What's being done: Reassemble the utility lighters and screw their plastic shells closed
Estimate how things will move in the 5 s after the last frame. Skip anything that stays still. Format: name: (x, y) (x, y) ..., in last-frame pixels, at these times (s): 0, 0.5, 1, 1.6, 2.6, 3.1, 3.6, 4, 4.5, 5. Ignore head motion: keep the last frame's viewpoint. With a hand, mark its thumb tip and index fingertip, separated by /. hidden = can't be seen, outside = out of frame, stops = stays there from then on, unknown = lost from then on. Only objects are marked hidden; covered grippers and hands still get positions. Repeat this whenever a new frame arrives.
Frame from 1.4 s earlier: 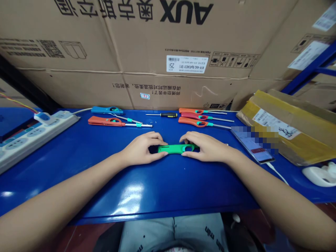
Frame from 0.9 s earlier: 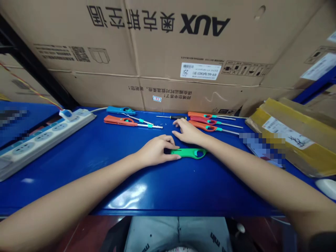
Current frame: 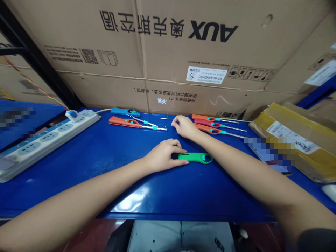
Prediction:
green utility lighter: (198, 157) (194, 156) (194, 156) (194, 156) (194, 156) (192, 157) (187, 158) (186, 159) (194, 156) (202, 157)
black and yellow screwdriver: (172, 119) (172, 119) (172, 119) (172, 119) (172, 119) (172, 119) (172, 119) (172, 119) (172, 119) (181, 120)
tiny metal screw: (172, 125) (184, 139) (187, 141) (186, 140) (185, 143) hidden hidden hidden hidden hidden
left hand: (189, 164)/(189, 154) (187, 141)/(184, 144) (189, 143)/(186, 146) (187, 143)/(186, 145) (185, 145)/(185, 147) (186, 164)/(183, 154) (187, 165)/(183, 157) (187, 165)/(184, 156) stops
right hand: (174, 124)/(173, 126) (187, 140)/(187, 142) (190, 140)/(189, 144) (189, 141)/(186, 141) (186, 143)/(186, 144) (187, 152)/(187, 155) (185, 157)/(188, 160) (185, 157)/(189, 161) (187, 159)/(185, 157) (184, 124)/(183, 117)

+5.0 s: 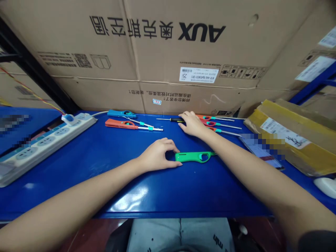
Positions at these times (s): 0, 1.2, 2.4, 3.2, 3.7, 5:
green utility lighter: (195, 156) (197, 160) (197, 160) (196, 160) (198, 163) (196, 164)
black and yellow screwdriver: (176, 120) (198, 134) (197, 140) (196, 139) (194, 141) (200, 147)
left hand: (182, 165)/(181, 155) (186, 170)/(188, 158) (185, 168)/(188, 158) (185, 167)/(188, 158) (188, 172)/(190, 162) (189, 173)/(190, 163)
right hand: (180, 124)/(178, 118) (205, 125)/(199, 124) (200, 142)/(194, 133) (199, 139)/(191, 125) (196, 144)/(187, 130) (196, 153)/(187, 143)

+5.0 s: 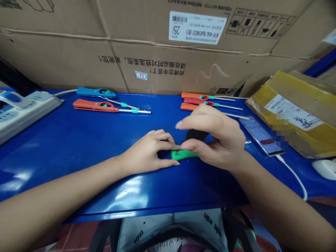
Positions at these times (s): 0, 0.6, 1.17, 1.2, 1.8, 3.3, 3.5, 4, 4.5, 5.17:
green utility lighter: (188, 154) (187, 154) (179, 156) (187, 154) (190, 153) (192, 152) (184, 156) (190, 152) stops
black and yellow screwdriver: (193, 135) (188, 131) (192, 136) (193, 135) (191, 137) (188, 130) (190, 132) (187, 131) (188, 131) (192, 133)
right hand: (187, 145)/(173, 129) (182, 141)/(169, 118) (181, 151)/(175, 126) (185, 150)/(175, 126) (189, 141)/(172, 124) (194, 137)/(173, 115) (178, 144)/(178, 123) (192, 138)/(171, 117) (186, 138)/(173, 122) (192, 142)/(174, 120)

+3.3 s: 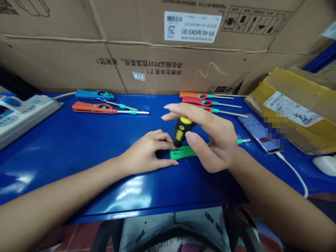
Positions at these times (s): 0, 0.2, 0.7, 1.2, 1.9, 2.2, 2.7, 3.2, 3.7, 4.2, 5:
green utility lighter: (190, 151) (182, 155) (189, 152) (186, 153) (189, 152) (184, 155) (188, 153) (189, 153) (189, 152) (187, 152) (184, 154)
black and yellow screwdriver: (182, 130) (185, 131) (181, 131) (182, 131) (186, 133) (187, 134) (183, 133) (181, 135) (183, 136) (179, 136) (185, 130)
right hand: (188, 137)/(166, 115) (173, 144)/(171, 123) (186, 138)/(164, 117) (180, 138)/(167, 122) (186, 142)/(168, 120) (174, 148)/(168, 124) (183, 148)/(166, 120) (187, 142)/(165, 125) (196, 140)/(170, 127) (186, 143)/(163, 123) (172, 146)/(179, 122)

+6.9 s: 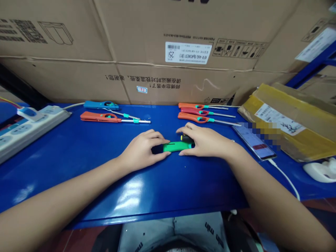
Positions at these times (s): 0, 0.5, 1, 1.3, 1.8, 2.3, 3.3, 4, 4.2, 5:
green utility lighter: (180, 146) (189, 118) (192, 112) (193, 111) (198, 113) stops
black and yellow screwdriver: (186, 139) (201, 119) (201, 116) (199, 115) (156, 113) (158, 113) (160, 112) stops
orange utility lighter body: (100, 119) (100, 119) (100, 119) (100, 119) (100, 119) (100, 119) (155, 144) (176, 169) stops
orange lighter shell cover: (100, 116) (100, 116) (100, 116) (100, 116) (100, 116) (100, 116) (155, 140) (175, 162) (175, 149) (169, 137)
teal lighter trigger: hidden hidden hidden hidden hidden hidden (157, 141) (180, 160) (184, 164) (183, 163)
metal lighter nozzle with teal collar: (136, 121) (136, 121) (136, 121) (136, 121) (136, 121) (155, 131) (191, 150) (223, 161) (219, 161) hidden
left hand: (169, 152)/(171, 144) (158, 133)/(160, 127) (158, 135)/(162, 134) (158, 137)/(163, 136) (156, 137)/(161, 136) (139, 129)/(144, 124) (146, 148)/(153, 133) (173, 169)/(174, 164) (168, 150)/(171, 148) (174, 163)/(174, 163)
right hand: (180, 154)/(177, 135) (194, 122)/(193, 115) (194, 117)/(192, 110) (193, 116)/(195, 106) (158, 117)/(152, 112) (148, 117)/(145, 116) (208, 152)/(205, 152) (199, 171)/(197, 160) (191, 147)/(196, 151) (193, 164)/(191, 165)

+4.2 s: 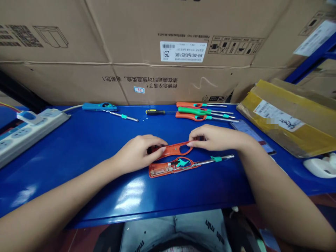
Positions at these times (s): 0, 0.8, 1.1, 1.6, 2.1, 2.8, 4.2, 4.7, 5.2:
orange utility lighter body: (172, 168) (173, 168) (173, 166) (175, 165) (171, 165) (171, 162) stops
orange lighter shell cover: (173, 149) (167, 137) stops
teal lighter trigger: (182, 163) (181, 162) (183, 158) (179, 141) stops
black piezo igniter with wires: (174, 164) hidden hidden (174, 161) (174, 160) (174, 149) (171, 148) stops
metal lighter nozzle with teal collar: (217, 160) hidden hidden (215, 158) hidden hidden (199, 149) (197, 153) (196, 148)
left hand: (166, 150)/(169, 148) (172, 162)/(172, 163) (171, 159)/(171, 160) (174, 162)/(170, 160) (167, 170)/(166, 163) (170, 168)/(165, 161) (169, 163)/(169, 157) (169, 165)/(170, 159) (170, 166)/(170, 158)
right hand: (188, 147)/(194, 150) (190, 163)/(188, 164) (195, 156)/(193, 162) (183, 143)/(189, 143) (181, 160)/(180, 161) (182, 148)/(184, 149) (191, 157)/(200, 155) (191, 160)/(199, 157) (191, 152)/(202, 151)

